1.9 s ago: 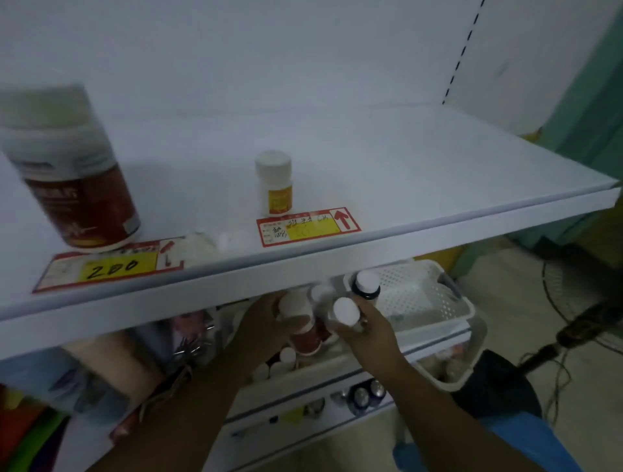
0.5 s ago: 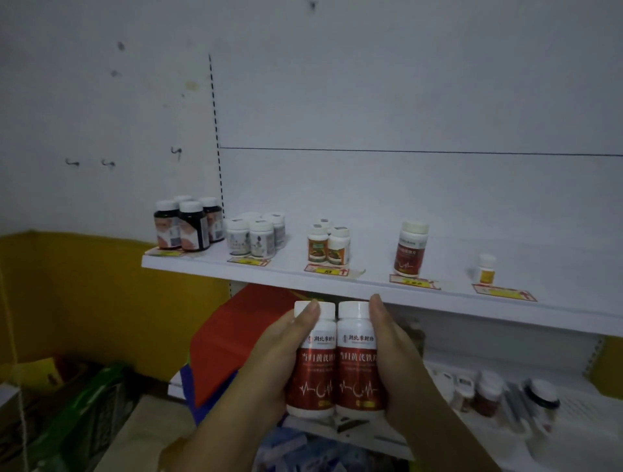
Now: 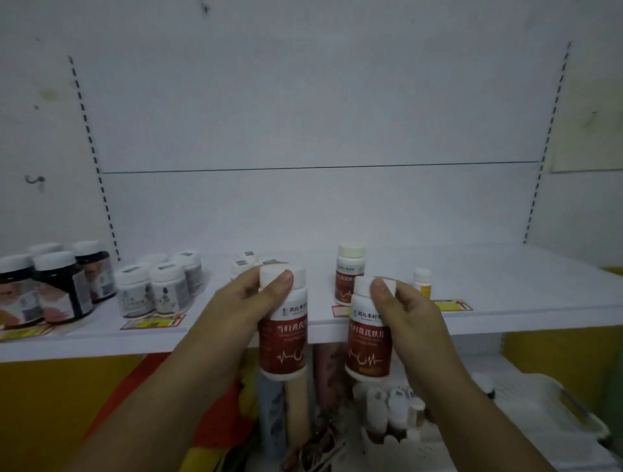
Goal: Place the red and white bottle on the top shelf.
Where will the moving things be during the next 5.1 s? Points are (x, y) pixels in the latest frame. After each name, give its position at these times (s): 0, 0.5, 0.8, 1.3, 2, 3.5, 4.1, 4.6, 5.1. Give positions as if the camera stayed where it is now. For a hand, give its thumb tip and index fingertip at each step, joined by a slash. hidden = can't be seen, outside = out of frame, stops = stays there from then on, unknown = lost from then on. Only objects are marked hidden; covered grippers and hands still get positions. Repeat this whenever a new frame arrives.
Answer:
red and white bottle: (283, 321) (320, 211) (335, 238) (335, 244) stops
red and white bottle: (370, 327) (385, 269) (373, 274) stops
red and white bottle: (437, 399) (437, 399) (437, 399) (437, 399) (437, 399) (443, 391) (459, 428) (431, 305) (384, 217)
dark bottle with pink label: (483, 387) (483, 387) (483, 387) (483, 387) (483, 387) (492, 384) (526, 434) (509, 317) (477, 196)
left hand: (289, 280)/(298, 270) (326, 186)/(320, 185) (338, 233)/(333, 229) (342, 224)/(329, 231) (445, 286)/(415, 260) (448, 382)/(446, 385) (459, 392)/(454, 381) (420, 276)/(416, 261) (380, 203)/(369, 198)
right hand: (373, 283)/(360, 283) (382, 246)/(383, 239) (371, 251)/(369, 243) (373, 235)/(367, 229) (489, 297)/(479, 272) (484, 377)/(489, 371) (490, 374)/(494, 387) (511, 265)/(473, 270) (486, 152)/(451, 165)

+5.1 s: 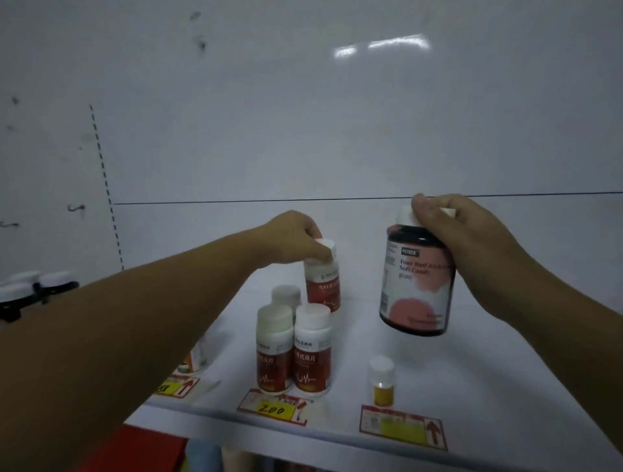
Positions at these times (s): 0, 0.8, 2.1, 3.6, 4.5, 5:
red and white bottle: (322, 277) (334, 305) stops
dark bottle with pink label: (419, 272) (204, 236) (6, 222) hidden hidden hidden
left hand: (331, 256)/(322, 246) (189, 254)/(218, 229) outside/(11, 236) (75, 269)/(120, 241) outside unknown
right hand: (425, 200)/(405, 213) (199, 161)/(218, 195) (15, 197)/(23, 189) (82, 302)/(124, 260) outside outside

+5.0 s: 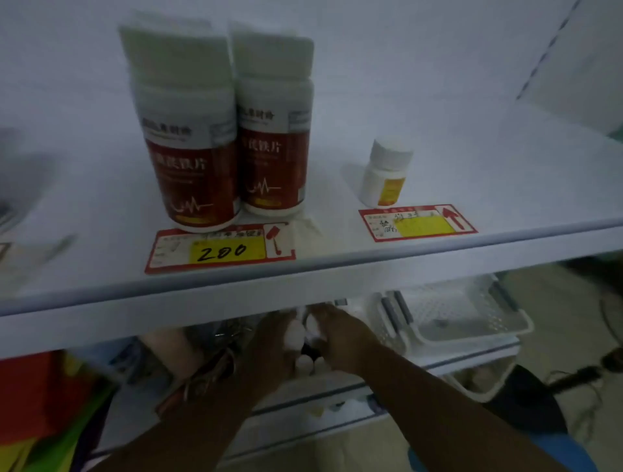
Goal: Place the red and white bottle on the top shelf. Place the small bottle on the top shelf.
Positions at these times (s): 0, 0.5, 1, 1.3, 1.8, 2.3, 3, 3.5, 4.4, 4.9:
red and white bottle: (279, 350) (293, 336) (262, 425) outside hidden outside (180, 68) stops
red and white bottle: (313, 328) (318, 327) (325, 388) outside hidden outside (253, 18) stops
right hand: (311, 335)/(311, 299) (305, 333)/(309, 308) (314, 342)/(319, 333) outside/(269, 393) unknown

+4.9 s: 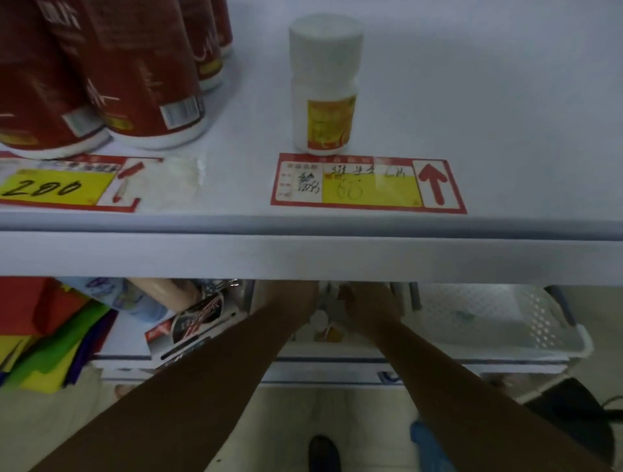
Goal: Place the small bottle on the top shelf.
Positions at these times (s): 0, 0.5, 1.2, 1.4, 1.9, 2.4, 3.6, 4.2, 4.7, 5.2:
white bottle with orange-green label: (306, 291) (308, 280) hidden hidden hidden outside hidden outside stops
white bottle with orange-green label: (340, 288) (346, 275) hidden hidden hidden outside hidden outside stops

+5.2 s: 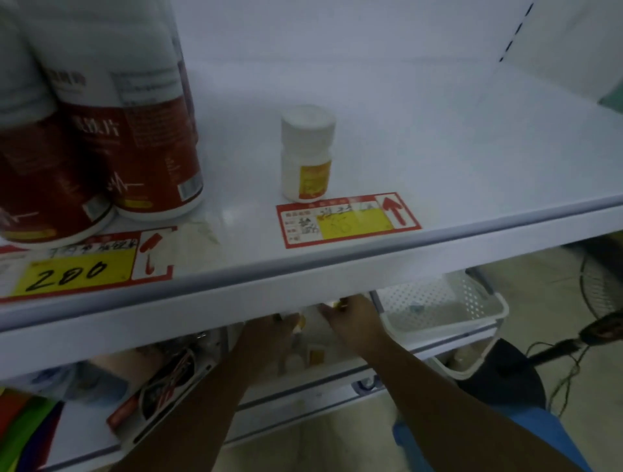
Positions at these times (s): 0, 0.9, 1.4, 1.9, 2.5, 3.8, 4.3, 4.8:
small white bottle with yellow label: (295, 322) outside outside (303, 110) (305, 104) stops
small white bottle with yellow label: (334, 304) outside (396, 127) (357, 147) stops
small white bottle with yellow label: hidden hidden hidden hidden hidden hidden (295, 357) (307, 327)
left hand: (296, 315)/(292, 309) (505, 430)/(482, 351) unknown
right hand: (317, 304)/(327, 300) outside/(599, 348) (385, 98)/(394, 67) (343, 140)/(353, 103) (403, 49)/(383, 25) (350, 350)/(341, 344) (305, 357)/(285, 344) (304, 328)/(301, 321)

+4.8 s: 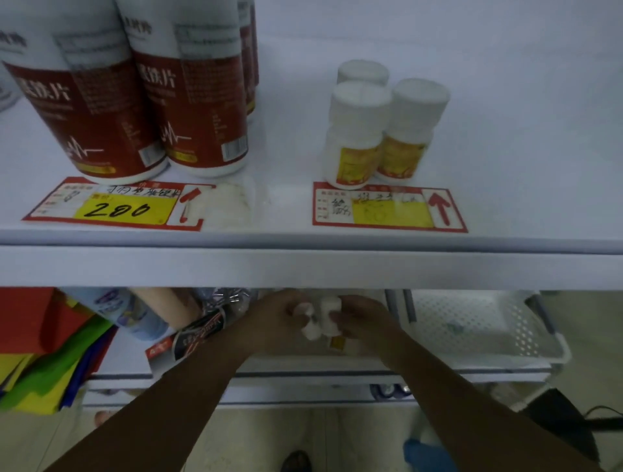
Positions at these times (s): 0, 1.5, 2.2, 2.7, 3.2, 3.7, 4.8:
small white bottle with yellow label: (307, 320) hidden outside outside (351, 60) stops
small white bottle with yellow label: (331, 316) hidden outside (413, 70) (408, 73) (411, 78) (411, 78)

